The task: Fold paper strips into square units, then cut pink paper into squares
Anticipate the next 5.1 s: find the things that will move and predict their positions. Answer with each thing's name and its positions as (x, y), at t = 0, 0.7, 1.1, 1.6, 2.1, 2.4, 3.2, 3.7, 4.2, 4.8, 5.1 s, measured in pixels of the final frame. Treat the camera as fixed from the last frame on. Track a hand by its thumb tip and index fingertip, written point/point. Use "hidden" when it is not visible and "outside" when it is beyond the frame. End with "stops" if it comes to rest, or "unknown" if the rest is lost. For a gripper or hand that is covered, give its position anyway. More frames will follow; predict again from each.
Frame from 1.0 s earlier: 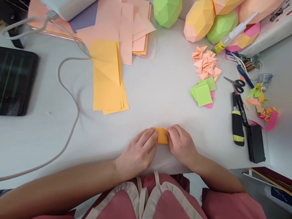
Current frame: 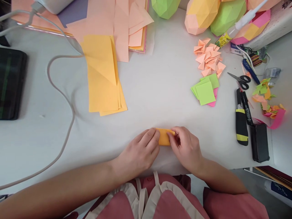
folded yellow-orange paper: (164, 137) (164, 137) (164, 137) (161, 137) (159, 136) (164, 136) (163, 140) (161, 143) (159, 146) (169, 137) (164, 132)
left hand: (153, 145)/(157, 141) (154, 147)/(160, 140) (154, 150)/(162, 139) (148, 153)/(154, 147) (149, 147)/(154, 143) (151, 145)/(154, 143) (160, 139)/(158, 140) (157, 138)/(151, 137) (157, 133)/(153, 130) (160, 136)/(155, 131) (161, 138)/(152, 134)
right hand: (172, 133)/(170, 133) (175, 141)/(168, 132) (177, 140)/(168, 131) (175, 139)/(168, 133) (161, 138)/(162, 122) (177, 140)/(179, 125) (170, 135)/(167, 136) (172, 129)/(172, 130) (159, 136)/(161, 134) (176, 125)/(175, 125) (165, 135)/(167, 123)

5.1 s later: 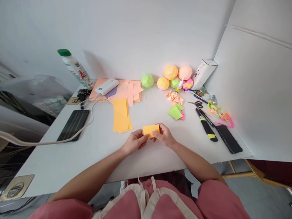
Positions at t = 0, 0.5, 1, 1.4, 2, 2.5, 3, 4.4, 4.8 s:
folded yellow-orange paper: (151, 131) (149, 133) (150, 133) (150, 132) (177, 106) (191, 113) stops
yellow-orange paper strip: (120, 114) (120, 114) (120, 114) (120, 114) (120, 114) (122, 113) (123, 114) (148, 136) (153, 126)
left hand: (150, 135)/(146, 139) (152, 140)/(147, 143) (151, 141)/(146, 146) (150, 141)/(144, 145) (136, 124)/(134, 125) (129, 128)/(125, 127) (128, 130)/(126, 132) (140, 128)/(144, 134) (139, 123)/(142, 126)
right hand: (152, 133)/(154, 130) (150, 140)/(152, 132) (152, 140)/(153, 130) (158, 134)/(157, 126) (175, 115)/(176, 114) (159, 131)/(157, 131) (159, 132)/(157, 131) (157, 132)/(154, 127) (163, 124)/(168, 110)

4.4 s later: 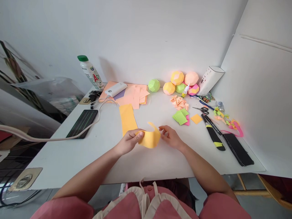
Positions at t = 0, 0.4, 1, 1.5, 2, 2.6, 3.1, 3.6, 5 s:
yellow-orange paper strip: (151, 139) (157, 129) (160, 137) (159, 139) (156, 137) (154, 140) stops
left hand: (144, 130)/(147, 136) (143, 125)/(147, 129) (145, 139)/(146, 133) (153, 146)/(156, 154) (155, 152)/(157, 153) (157, 162)/(158, 155) (158, 167)/(156, 151) (158, 166)/(157, 150) (158, 169)/(157, 151)
right hand: (160, 136)/(158, 130) (168, 128)/(173, 114) (158, 150)/(154, 151) (161, 141)/(167, 143) (165, 135)/(161, 134) (165, 138)/(160, 137) (165, 140)/(160, 139) stops

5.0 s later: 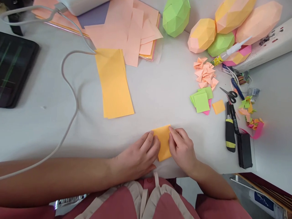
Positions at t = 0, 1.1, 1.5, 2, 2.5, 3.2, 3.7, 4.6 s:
left hand: (157, 166)/(159, 143) (156, 166)/(160, 144) (157, 165)/(159, 143) (157, 166)/(159, 143) (156, 166)/(159, 144) (149, 178)/(166, 154) (139, 183)/(165, 152) (137, 181)/(164, 155)
right hand: (173, 135)/(167, 126) (174, 136)/(167, 125) (174, 136)/(167, 125) (174, 136)/(167, 125) (174, 136)/(167, 126) (172, 137)/(168, 126) (169, 136)/(168, 123) (181, 148)/(190, 135)

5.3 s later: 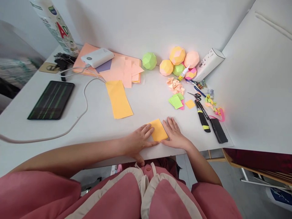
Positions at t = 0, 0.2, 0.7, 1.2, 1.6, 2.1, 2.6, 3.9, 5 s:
yellow-orange paper strip: (158, 131) (158, 131) (156, 130) (155, 130) (157, 130) (156, 129) (156, 128) (154, 126) (154, 126)
left hand: (142, 164)/(158, 142) (142, 164)/(158, 142) (144, 163)/(159, 142) (154, 162)/(158, 144) (152, 155)/(153, 145) (155, 148)/(156, 142) (155, 136)/(154, 139) (155, 146)/(154, 134) (155, 147)/(153, 134)
right hand: (162, 141)/(163, 121) (167, 138)/(168, 119) (159, 134)/(157, 123) (159, 134)/(158, 123) (162, 137)/(159, 129) (165, 139)/(162, 140) (167, 133)/(163, 133) (162, 122)/(159, 123) (161, 122)/(158, 123)

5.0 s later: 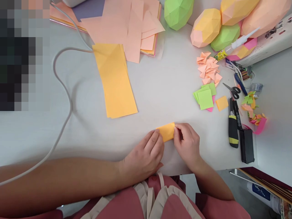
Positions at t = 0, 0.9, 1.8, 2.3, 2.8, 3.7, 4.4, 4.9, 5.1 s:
yellow-orange paper strip: (167, 132) (167, 131) (167, 131) (170, 131) (170, 127) (170, 127) (162, 137) (165, 134) (163, 132)
left hand: (163, 161)/(163, 142) (163, 163)/(164, 139) (159, 166)/(162, 141) (160, 164)/(164, 139) (166, 145)/(165, 137) (169, 129)/(165, 133) (162, 134)/(159, 138) (163, 130)/(157, 132) (162, 128)/(159, 130)
right hand: (178, 129)/(173, 128) (178, 128)/(172, 126) (177, 130)/(173, 123) (180, 129)/(185, 119) (175, 134)/(173, 135) (175, 125)/(172, 128) (168, 132)/(166, 133) (172, 126)/(170, 122) (165, 130)/(164, 129)

